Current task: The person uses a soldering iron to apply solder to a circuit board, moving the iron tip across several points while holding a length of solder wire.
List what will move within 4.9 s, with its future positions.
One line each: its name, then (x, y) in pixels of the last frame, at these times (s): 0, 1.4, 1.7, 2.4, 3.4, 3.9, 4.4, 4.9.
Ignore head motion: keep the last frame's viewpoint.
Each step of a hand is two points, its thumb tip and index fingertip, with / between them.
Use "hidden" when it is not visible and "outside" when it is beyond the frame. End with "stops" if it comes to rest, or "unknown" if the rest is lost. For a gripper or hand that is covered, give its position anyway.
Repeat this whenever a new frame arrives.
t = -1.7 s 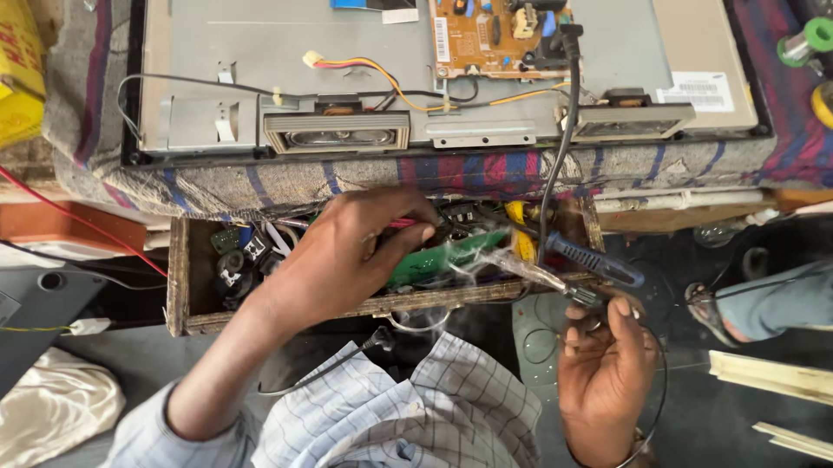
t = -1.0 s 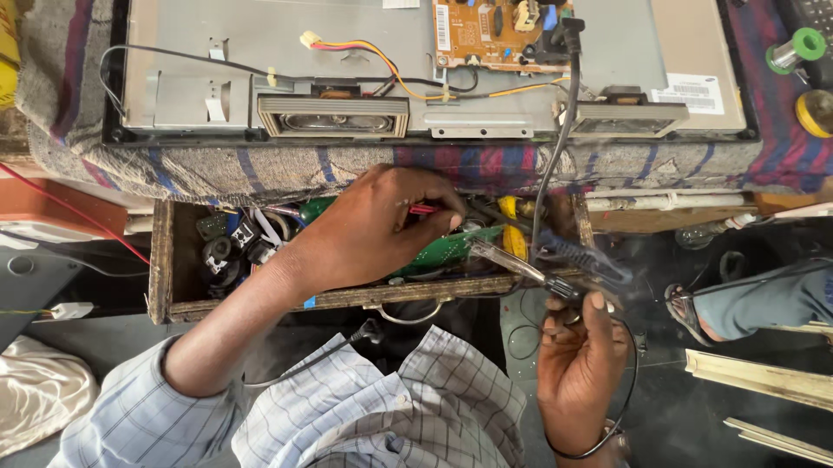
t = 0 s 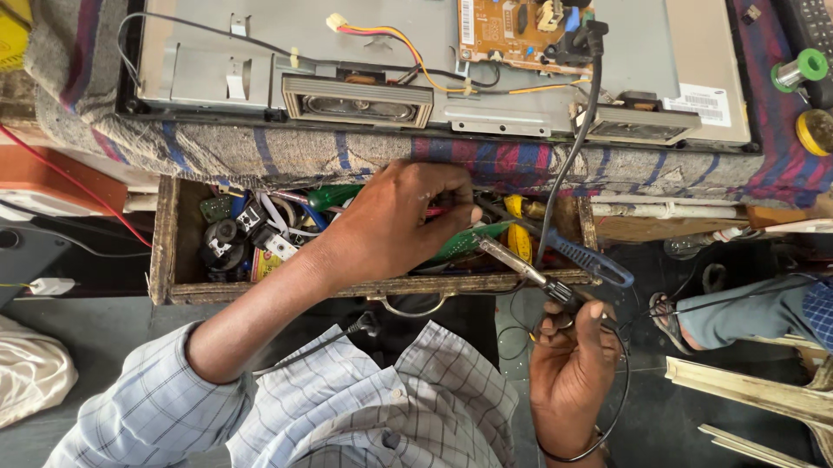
soldering iron with black handle: (553, 289) (542, 290) (539, 289) (538, 298) (535, 299) (536, 300) (535, 305) (531, 307)
green circuit board: (458, 243) (433, 247) (430, 248) (433, 250) (433, 241) (437, 238) (444, 238) (446, 237)
left hand: (472, 216)/(463, 201) (456, 210)/(452, 208) (458, 205)/(452, 209) (460, 206)/(449, 209) (470, 203)/(446, 211) (478, 196)/(436, 215) (484, 199)/(451, 214) (486, 202)/(463, 210)
right hand: (599, 312)/(580, 307) (567, 316)/(560, 294) (561, 319)/(558, 294) (551, 329)/(564, 306) (543, 336)/(567, 316) (543, 335)/(562, 321) (543, 338)/(560, 328) (547, 339)/(553, 338)

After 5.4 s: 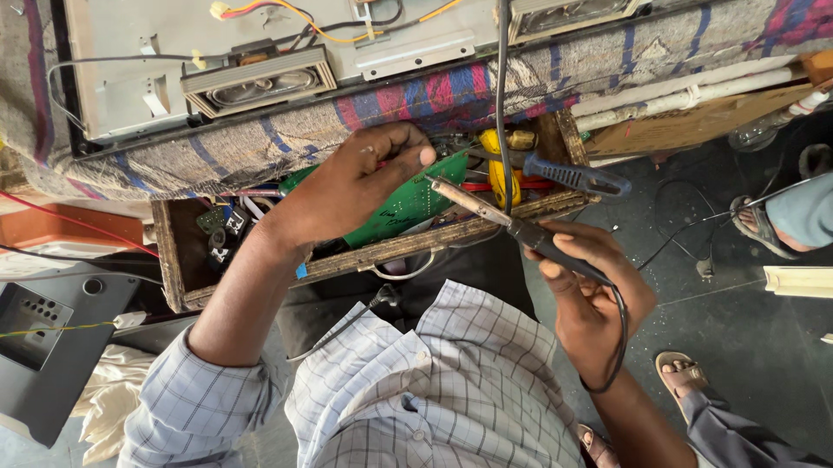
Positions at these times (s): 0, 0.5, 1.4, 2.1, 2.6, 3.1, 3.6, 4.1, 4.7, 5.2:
soldering iron with black handle: (523, 230) (523, 223) (531, 228) (528, 250) (507, 249) (507, 248) (510, 244) (533, 258) (580, 237) (518, 196)
green circuit board: (406, 204) (401, 202) (403, 203) (409, 199) (403, 201) (404, 202) (403, 201) (380, 197) stops
small red-handled tool: hidden hidden hidden (384, 155) (376, 159) (376, 159) (376, 159) (377, 158) (327, 190) (406, 249)
left hand: (432, 154)/(422, 172) (428, 151)/(418, 171) (432, 151)/(415, 174) (425, 147)/(405, 168) (421, 148)/(405, 170) (424, 154)/(401, 182) (420, 147)/(386, 182) (416, 143)/(402, 169) (358, 196)/(366, 181) (437, 264)/(446, 216)
right hand: (545, 264)/(558, 237) (557, 259)/(563, 230) (562, 256)/(564, 230) (554, 291)/(571, 259) (524, 284)/(540, 257) (527, 280)/(541, 257) (531, 277)/(545, 250) (557, 296)/(570, 268) (560, 284)/(574, 268) (451, 271)/(509, 253)

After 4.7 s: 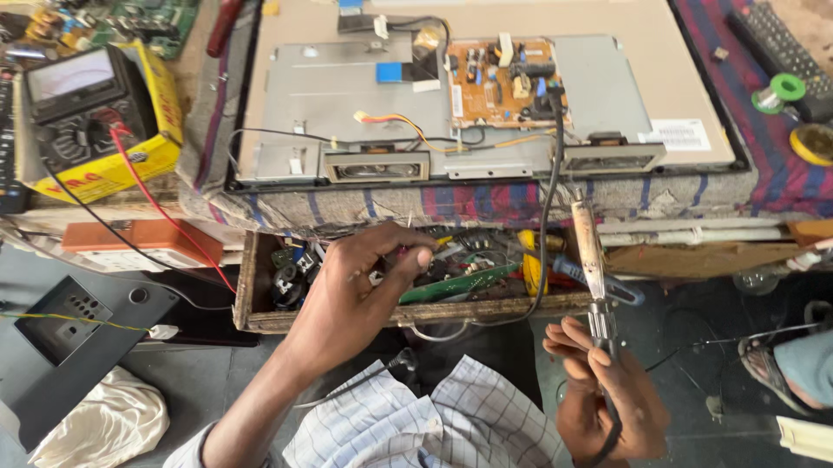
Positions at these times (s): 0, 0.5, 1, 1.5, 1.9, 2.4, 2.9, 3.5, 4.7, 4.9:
soldering iron with black handle: (601, 316) (554, 274) outside (780, 95) outside (796, 209) (718, 250) (603, 275) (537, 334) (550, 345)
green circuit board: (453, 283) (453, 283) (453, 283) (453, 283) (453, 283) (453, 283) (439, 256) (437, 264) (437, 336) (449, 335)
small red-handled tool: (401, 250) (462, 303) (339, 312) (360, 300) (374, 272) (371, 267) (363, 275) (351, 286) hidden hidden
tiny electronic component: hidden (491, 320) (777, 179) (744, 142) (740, 125) (740, 125) hidden hidden hidden hidden
left hand: (425, 257)/(431, 247) (486, 318)/(495, 282) (373, 283)/(397, 259) (400, 284)/(391, 255) (406, 270)/(404, 259) (404, 266)/(400, 250) (394, 254)/(384, 253) (383, 271)/(362, 296) (431, 421)/(422, 438) (457, 454)/(435, 452)
right hand: (583, 356)/(596, 341) (492, 329)/(546, 316) (775, 191)/outside (751, 150)/(755, 122) (793, 199)/(820, 183) (720, 252)/(756, 241) (632, 290)/(675, 279) (521, 310)/(570, 284) (483, 404)/(515, 363) (501, 395)/(527, 377)

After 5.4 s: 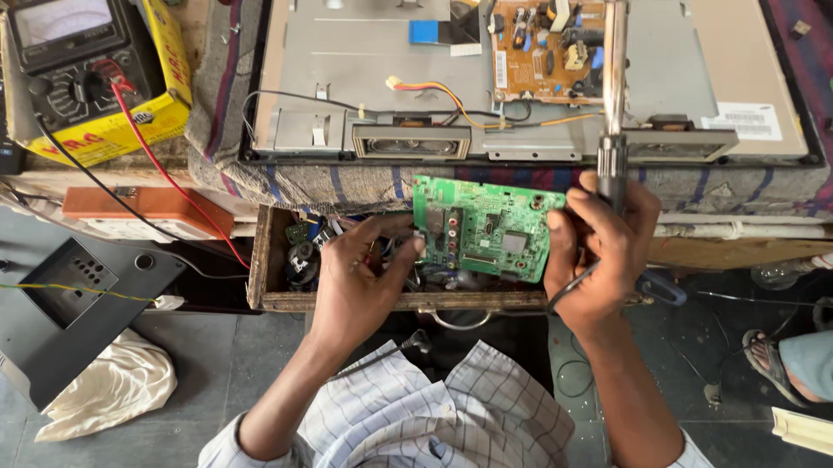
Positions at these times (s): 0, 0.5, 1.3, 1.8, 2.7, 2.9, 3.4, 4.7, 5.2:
soldering iron with black handle: (612, 153) (634, 171) (734, 265) (668, 262) (791, 341) (778, 267) (723, 164) (577, 271) (581, 314)
green circuit board: (485, 229) (479, 232) (483, 226) (488, 258) (576, 316) (561, 289) (527, 249) (475, 228) (475, 228)
short grey cable: hidden hidden hidden hidden (439, 311) (430, 298) (410, 274) (445, 335) (456, 344)
left hand: (420, 243)/(412, 225) (418, 231)/(415, 232) (341, 247)/(353, 226) (442, 270)/(447, 256) (450, 262)/(488, 243) (447, 252)/(489, 247) (444, 256)/(472, 252) (434, 334)/(447, 332) (516, 379)/(449, 350)
right hand: (554, 210)/(584, 193) (555, 213)/(587, 195) (626, 287)/(684, 277) (546, 296)/(624, 276) (667, 327)/(770, 335) (609, 283)/(721, 294) (568, 234)/(664, 205) (521, 324)/(553, 304) (546, 352)/(569, 351)

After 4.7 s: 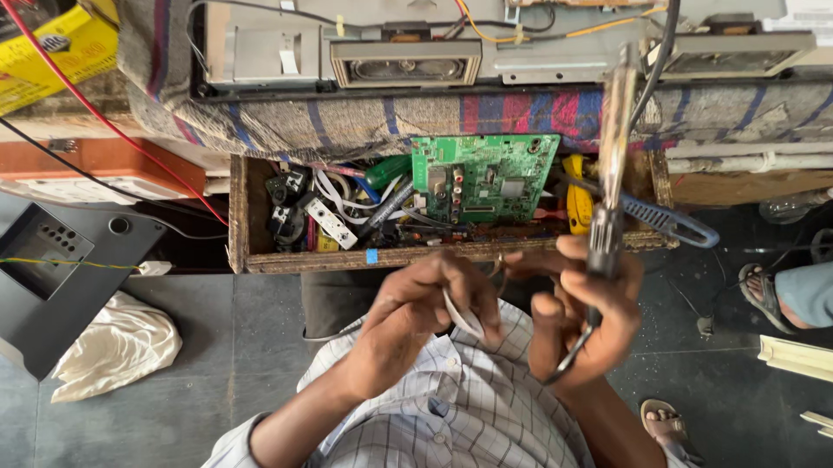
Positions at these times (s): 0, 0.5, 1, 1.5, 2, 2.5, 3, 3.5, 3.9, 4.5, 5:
soldering iron with black handle: (605, 231) (604, 278) (616, 299) outside outside outside outside outside outside (825, 296) (531, 259)
green circuit board: (482, 179) (482, 179) (482, 179) (482, 179) (482, 179) (482, 179) (482, 179) (482, 179) (482, 179) (482, 179) (460, 193)
short grey cable: (457, 313) (467, 319) (479, 313) (649, 317) outside outside outside outside outside (373, 222) (368, 215)
left hand: (445, 313)/(459, 309) (536, 355)/(460, 326) (554, 319)/(550, 309) (742, 345)/(758, 333) outside outside outside outside outside (425, 209)/(421, 193) (403, 196)/(401, 185)
right hand: (539, 293)/(578, 271) (564, 320)/(592, 318) (564, 331)/(593, 331) (746, 345)/(811, 359) outside outside outside outside outside (830, 324)/(813, 292) (552, 301)/(570, 264)

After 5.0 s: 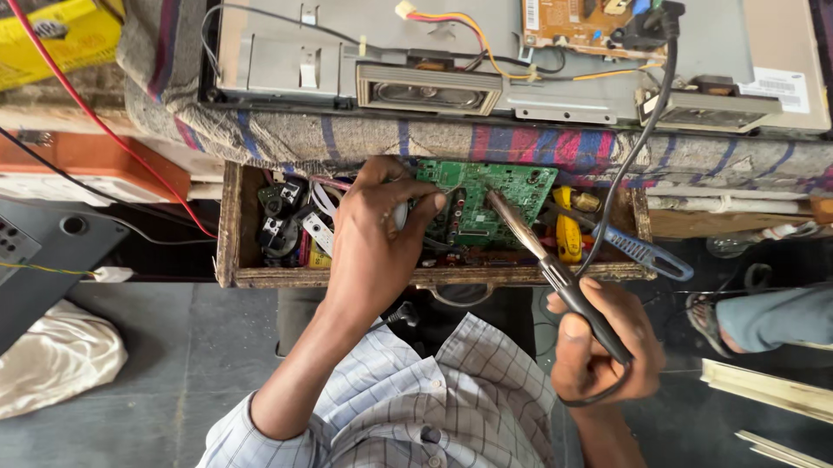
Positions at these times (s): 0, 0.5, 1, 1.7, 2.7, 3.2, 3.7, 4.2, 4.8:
soldering iron with black handle: (557, 273) (523, 260) (518, 254) (481, 248) (490, 235) (474, 252) (498, 252) (491, 246) (473, 253)
left hand: (438, 200)/(436, 189) (425, 198)/(420, 199) (422, 200)/(414, 208) (417, 198)/(409, 200) (407, 198)/(401, 197) stops
right hand: (576, 314)/(595, 281) (537, 300)/(556, 269) (531, 293)/(555, 260) (489, 283)/(511, 253) (502, 262)/(530, 236) (482, 288)/(503, 257) (504, 286)/(533, 253) (498, 280)/(519, 250) (484, 295)/(476, 262)

